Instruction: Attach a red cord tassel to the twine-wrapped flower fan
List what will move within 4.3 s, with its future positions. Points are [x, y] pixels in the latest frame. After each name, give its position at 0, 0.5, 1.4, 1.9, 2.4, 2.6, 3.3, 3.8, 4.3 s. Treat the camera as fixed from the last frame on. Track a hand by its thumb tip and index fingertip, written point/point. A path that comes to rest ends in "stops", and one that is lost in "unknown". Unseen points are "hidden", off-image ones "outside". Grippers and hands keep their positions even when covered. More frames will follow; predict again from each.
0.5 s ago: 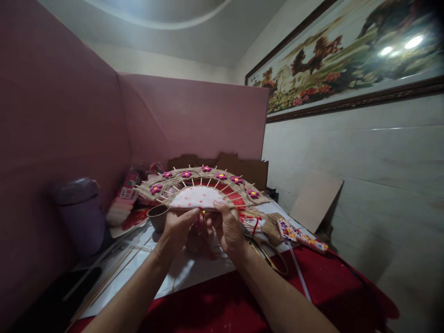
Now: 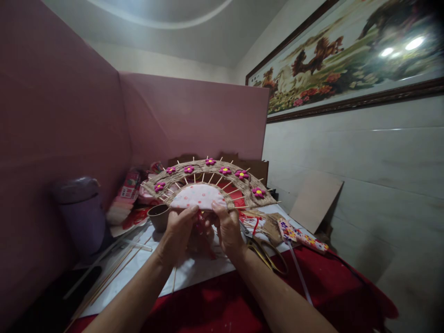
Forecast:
left hand: [201, 204]/[205, 209] [202, 204]/[204, 199] [200, 204]/[202, 193] [200, 206]/[203, 193] [201, 204]/[199, 191] [202, 204]/[200, 190] [200, 203]/[200, 194] [194, 200]/[198, 199] unknown
right hand: [212, 203]/[207, 212] [214, 201]/[208, 210] [214, 201]/[208, 207] [214, 201]/[209, 208] [214, 200]/[209, 210] [214, 201]/[208, 208] [217, 199]/[213, 210] [214, 201]/[211, 211] [216, 196]/[210, 203]

